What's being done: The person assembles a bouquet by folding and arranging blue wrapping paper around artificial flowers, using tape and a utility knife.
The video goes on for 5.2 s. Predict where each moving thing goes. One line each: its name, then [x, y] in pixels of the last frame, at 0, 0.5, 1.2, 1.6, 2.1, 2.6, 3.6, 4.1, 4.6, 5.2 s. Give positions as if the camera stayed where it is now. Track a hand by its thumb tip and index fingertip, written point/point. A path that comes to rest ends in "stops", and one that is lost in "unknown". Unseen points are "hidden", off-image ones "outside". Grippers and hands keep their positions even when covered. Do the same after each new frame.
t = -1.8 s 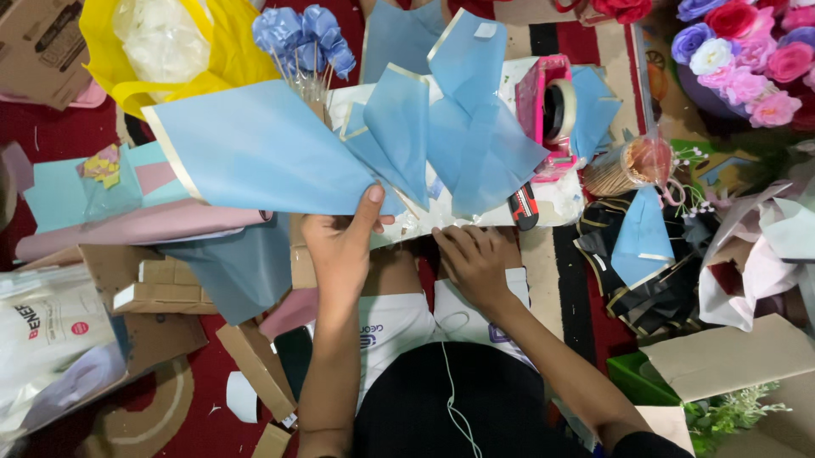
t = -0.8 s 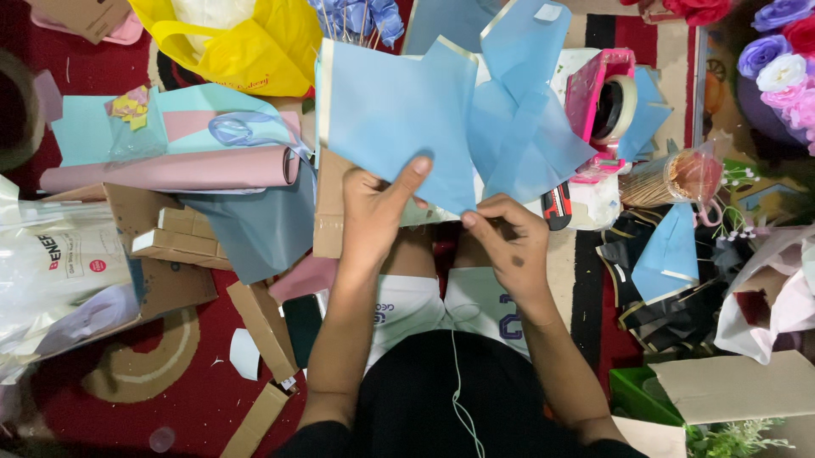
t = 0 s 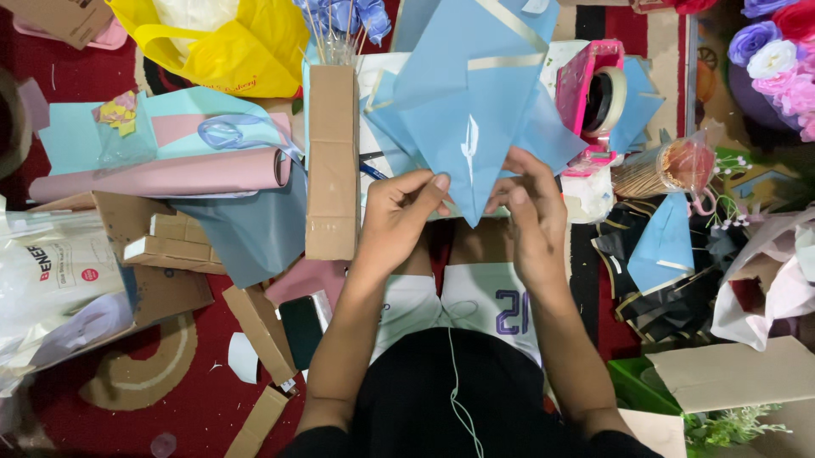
folded blue wrapping paper with cream edge: [469, 102] [688, 59] hidden hidden hidden hidden hidden hidden hidden hidden
folded blue wrapping paper with cream edge: [431, 99] [431, 99] [431, 99] [429, 95] [528, 101] [379, 148] [357, 189] [357, 191] [344, 186] [366, 176]
left hand: [447, 180]/[458, 194] [433, 192]/[440, 170] [333, 184]/[351, 175] [417, 201]/[421, 182] [423, 176]/[432, 162] [450, 174]/[448, 171] [449, 178]/[447, 192] [448, 204]/[443, 216] [442, 200]/[436, 211] [465, 204]/[447, 195]
right hand: [511, 195]/[507, 157] [702, 47]/[718, 35] [594, 120]/[590, 115] [444, 141]/[463, 107] [497, 156]/[499, 164] [458, 185]/[449, 164] [476, 184]/[473, 186] [577, 166]/[580, 167] [626, 218]/[627, 212] [533, 254]/[553, 227]

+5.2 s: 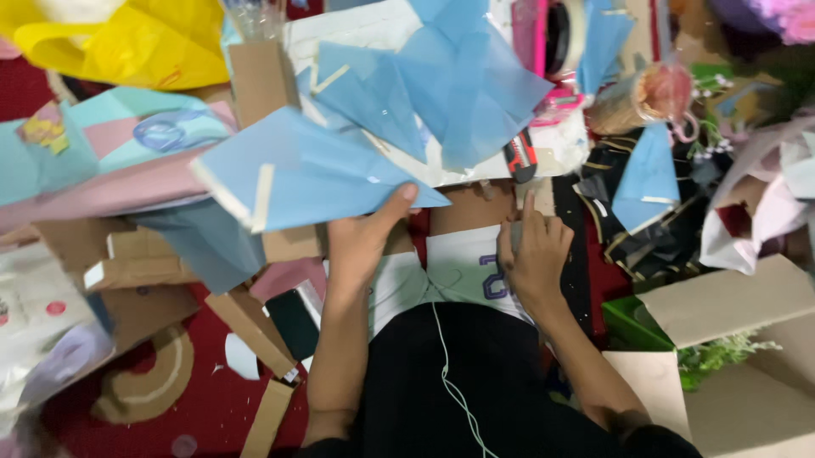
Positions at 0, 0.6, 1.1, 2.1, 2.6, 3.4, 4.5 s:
folded blue wrapping paper with cream edge: [303, 172] [457, 146] hidden hidden hidden hidden hidden
folded blue wrapping paper with cream edge: [367, 92] [367, 92] [367, 92] [367, 92] [376, 62] [610, 7] hidden
left hand: [421, 185]/[403, 175] [452, 263]/[447, 257] [457, 276]/[471, 245] [448, 255]/[462, 235] [424, 225]/[435, 204] [375, 167]/[375, 143] [219, 295]/[223, 263]
right hand: [511, 218]/[528, 187] [470, 180]/[479, 203] unknown

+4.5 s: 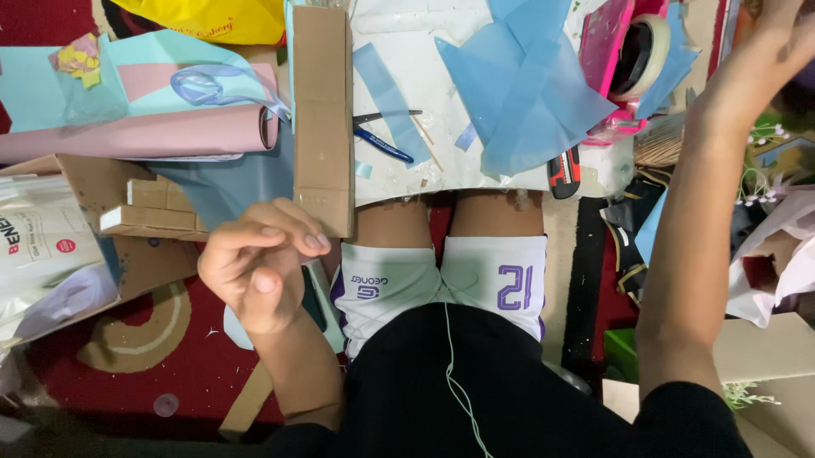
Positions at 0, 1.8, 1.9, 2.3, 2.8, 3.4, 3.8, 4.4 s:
flat blue wrapping paper sheet: hidden hidden hidden outside outside [496, 96] [512, 121] [670, 76]

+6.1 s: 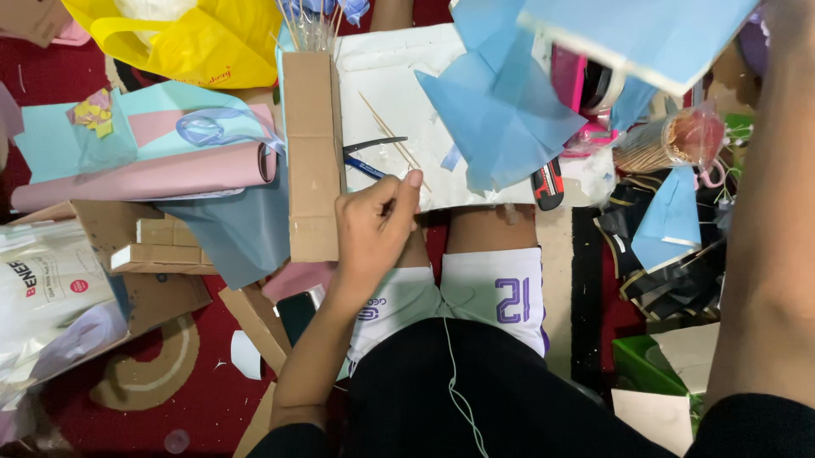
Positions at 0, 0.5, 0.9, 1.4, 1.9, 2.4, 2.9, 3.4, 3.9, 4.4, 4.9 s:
folded blue wrapping paper with white label: [488, 25] [488, 25] [488, 25] [488, 25] [488, 25] [488, 25] [488, 25] [488, 25] [521, 69] [407, 80] [432, 81]
pleated blue wrapping paper piece: [499, 121] [499, 121] [499, 121] [499, 121] [488, 121] [473, 127] [481, 121] [476, 144] [457, 134] [438, 193] [454, 190]
small blue paper strip: hidden hidden hidden [450, 170] [420, 181] [399, 211] [402, 224] [402, 217] hidden hidden hidden
left hand: [419, 178]/[416, 222] [394, 189]/[378, 223] [492, 186]/[471, 155] [427, 152]/[430, 142] [416, 173]/[402, 155] [396, 196]/[382, 184] [408, 223]/[397, 187] [346, 249]/[332, 205] [476, 160]/[472, 144] [423, 137]/[424, 149] [452, 167]/[436, 147]

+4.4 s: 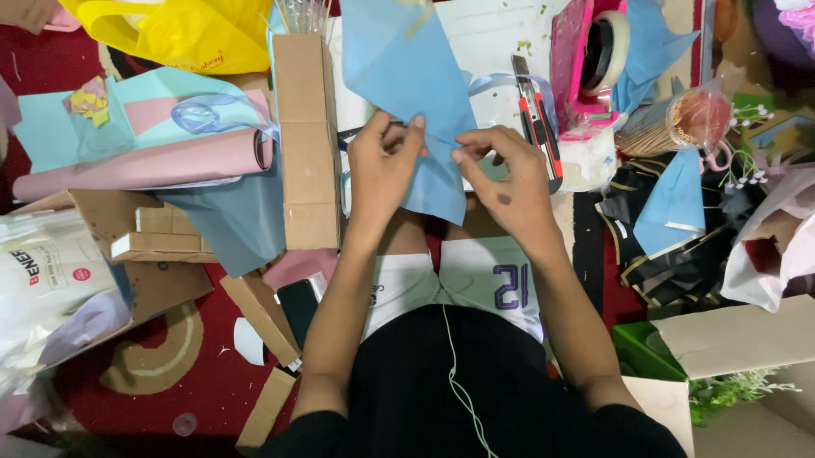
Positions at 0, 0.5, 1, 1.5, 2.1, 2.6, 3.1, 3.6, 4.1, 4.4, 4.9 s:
folded blue wrapping paper with white label: [401, 61] [419, 63] [540, 31] outside [509, 42] [537, 48] [585, 112] [597, 149] [583, 184] [562, 186] [549, 200]
pleated blue wrapping paper piece: [433, 178] [451, 175] [461, 131] [468, 126] stops
left hand: [418, 121]/[420, 133] [449, 151]/[433, 131] [442, 150]/[436, 129] [459, 143]/[429, 103] [453, 173]/[457, 164] [450, 173]/[454, 171] [448, 171]/[447, 166] [443, 156]/[447, 153] [443, 159]/[442, 156] [429, 155]/[427, 153] [400, 142]/[401, 142]
right hand: [458, 151]/[464, 133] [469, 113]/[473, 122] [523, 85]/[517, 95] [569, 80]/[558, 77] [499, 123]/[508, 85] [492, 138]/[482, 138] [485, 139]/[490, 129] [485, 143]/[491, 142] [490, 157]/[494, 156] [483, 160]/[485, 157] [473, 178]/[478, 166]

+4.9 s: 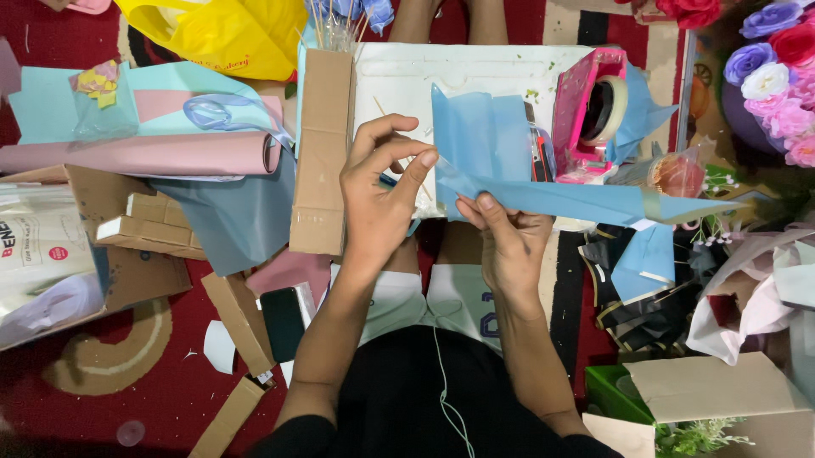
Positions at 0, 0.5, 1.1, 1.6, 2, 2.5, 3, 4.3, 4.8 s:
folded blue wrapping paper with white label: [586, 201] [659, 212] [646, 209] [602, 199] [590, 199] [620, 108] [413, 95] [506, 123] [651, 105]
left hand: [429, 151]/[432, 151] [395, 36]/[406, 32] [404, 86]/[407, 92] [417, 89]/[423, 83] [405, 69]/[422, 68] [510, 199]/[520, 161] [464, 149]/[468, 154] [503, 216]/[491, 224] [408, 197]/[409, 159]
right hand: [483, 198]/[488, 188] [562, 224]/[553, 229] [559, 227]/[558, 222] [533, 233]/[536, 225] [527, 233]/[527, 231] [530, 200]/[549, 180] [503, 214]/[520, 187] [532, 212]/[525, 192] [717, 76]/[723, 93]

